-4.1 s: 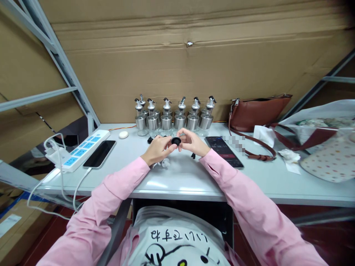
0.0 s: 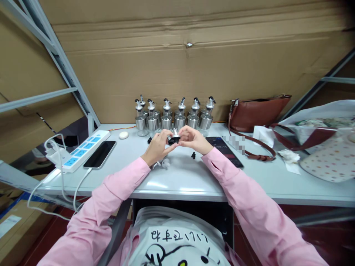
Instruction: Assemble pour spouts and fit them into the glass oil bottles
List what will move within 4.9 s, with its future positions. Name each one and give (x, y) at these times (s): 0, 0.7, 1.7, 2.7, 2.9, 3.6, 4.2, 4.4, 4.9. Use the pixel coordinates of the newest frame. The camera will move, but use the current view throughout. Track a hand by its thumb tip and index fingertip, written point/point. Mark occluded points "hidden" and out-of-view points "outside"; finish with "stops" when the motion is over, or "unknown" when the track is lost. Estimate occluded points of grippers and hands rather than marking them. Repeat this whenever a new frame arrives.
black spout lever cap: hidden (186, 142) (187, 144) (182, 144) (180, 135) (178, 134) stops
left hand: (176, 144)/(173, 137) (177, 147)/(180, 136) (174, 147)/(179, 143) (178, 147)/(179, 143) (177, 148)/(178, 145) (175, 147)/(176, 127) (175, 147)/(177, 128) (176, 147)/(178, 130) (176, 147)/(178, 131)
right hand: (178, 144)/(180, 135) (183, 133)/(181, 134) (193, 145)/(190, 146) (182, 147)/(181, 149) (180, 135)/(182, 136) (181, 136)/(184, 135) (178, 140)/(182, 137) (177, 143)/(181, 139) (176, 143)/(181, 141)

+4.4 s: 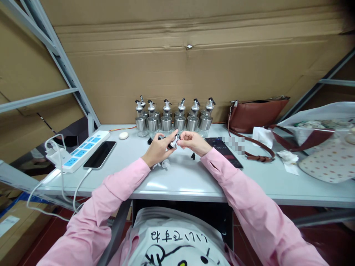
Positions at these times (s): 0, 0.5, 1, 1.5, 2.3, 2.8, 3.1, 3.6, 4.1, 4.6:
silver pour spout: (174, 143) (174, 142) (174, 142) (175, 144) (175, 144) (174, 144) (174, 144) (180, 140) (186, 137) (192, 137)
black spout stopper: (170, 146) (170, 146) (170, 146) (171, 148) hidden hidden hidden (177, 144) (186, 142) hidden
black spout lever cap: (177, 136) (178, 137) (178, 137) (179, 139) (177, 138) (177, 137) (177, 138) (182, 133) (188, 129) (195, 131)
left hand: (176, 147)/(179, 131) (176, 148)/(178, 132) (178, 149)/(177, 133) (179, 151)/(179, 135) (179, 151)/(178, 129) (178, 151)/(178, 134) (179, 151)/(177, 135) (178, 147)/(176, 133) (153, 115)/(153, 107) (157, 103)/(156, 102)
right hand: (177, 143)/(181, 140) (176, 143)/(181, 141) (180, 139)/(178, 136) (181, 143)/(175, 140) (178, 142)/(175, 143) (177, 143)/(176, 143) (178, 143)/(174, 142) (182, 132)/(179, 137) (187, 127)/(187, 134) (192, 128)/(194, 134)

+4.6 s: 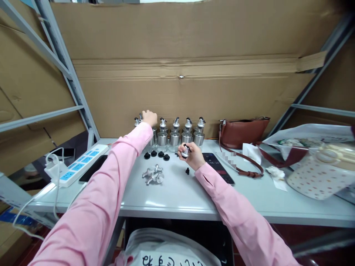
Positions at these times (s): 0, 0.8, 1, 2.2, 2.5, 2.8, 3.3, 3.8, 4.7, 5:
silver pour spout: (185, 152) (197, 146) (196, 145) (178, 147) (180, 149) (179, 150) (180, 151) (179, 153) (145, 117) (147, 120)
black spout lever cap: (187, 147) hidden hidden (180, 138) (181, 140) (180, 142) (181, 142) (178, 146) (144, 111) (145, 115)
steel-sleeved glass oil bottle: hidden (162, 113) (175, 149) (174, 171) (176, 172) (176, 174) (176, 174) (176, 175) (149, 137) (149, 136)
left hand: (154, 120)/(154, 119) (165, 86)/(163, 85) (178, 121)/(176, 123) (181, 164)/(172, 145) (181, 164)/(174, 147) (182, 166)/(176, 148) (181, 166)/(179, 148) (180, 166)/(176, 154) (148, 122)/(147, 115) (149, 126)/(148, 119)
right hand: (185, 144)/(187, 150) (197, 138)/(195, 142) (196, 137)/(198, 139) (180, 141)/(183, 133) (181, 143)/(182, 137) (184, 146)/(181, 138) (184, 147)/(182, 139) (184, 152)/(179, 143) (191, 137)/(190, 133) (190, 138)/(190, 133)

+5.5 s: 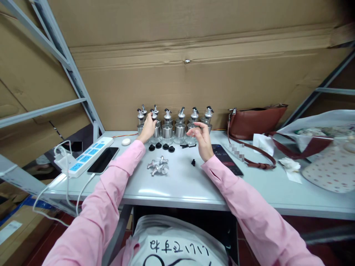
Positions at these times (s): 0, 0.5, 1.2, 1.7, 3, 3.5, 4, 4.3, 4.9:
silver pour spout: hidden hidden (178, 149) (179, 154) (179, 154) (177, 152) (176, 151) (178, 153) (180, 157)
small black spout cap: hidden hidden hidden hidden (188, 157) (183, 159) (183, 151) (184, 145) (188, 148)
left hand: (157, 121)/(154, 113) (166, 162)/(165, 153) (181, 154)/(178, 148) (182, 166)/(176, 158) (183, 167)/(174, 159) (180, 163)/(171, 158) (180, 162)/(170, 157) (181, 165)/(175, 156) (184, 168)/(178, 160)
right hand: (196, 130)/(195, 125) (200, 127)/(191, 128) (181, 146)/(180, 145) (181, 151)/(181, 150) (188, 158)/(187, 158) (183, 160)/(180, 160) (178, 160)/(180, 157) (186, 145)/(183, 143) (190, 147)/(188, 147)

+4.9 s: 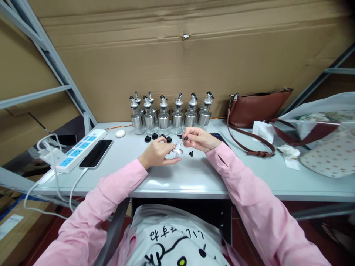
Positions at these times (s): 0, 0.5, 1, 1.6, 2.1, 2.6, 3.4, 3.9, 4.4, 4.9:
silver pour spout: (177, 148) (176, 146) (175, 145) (176, 146) (178, 148) (178, 148) (183, 134) (185, 134) (185, 132) (185, 139)
small black spout cap: (185, 138) (185, 137) (185, 138) (183, 139) (184, 140) (184, 141) (187, 132) (190, 127) (190, 125) (189, 130)
black spout stopper: (148, 139) (148, 139) (148, 139) (148, 139) (148, 139) (148, 139) hidden hidden (167, 135) (172, 139)
left hand: (181, 159)/(175, 151) (179, 157)/(172, 151) (178, 158)/(172, 150) (178, 156)/(175, 149) (179, 161)/(178, 147) (180, 163)/(174, 153) (163, 134)/(163, 135) (157, 141)/(159, 133) (167, 139)/(168, 136) (173, 144)/(171, 138)
right hand: (188, 136)/(186, 137) (187, 138)/(185, 136) (187, 139)/(186, 137) (185, 139)/(184, 138) (186, 141)/(177, 142) (184, 148)/(175, 144) (184, 133)/(180, 131) (185, 131)/(182, 131) (186, 128)/(182, 128) (187, 136)/(182, 134)

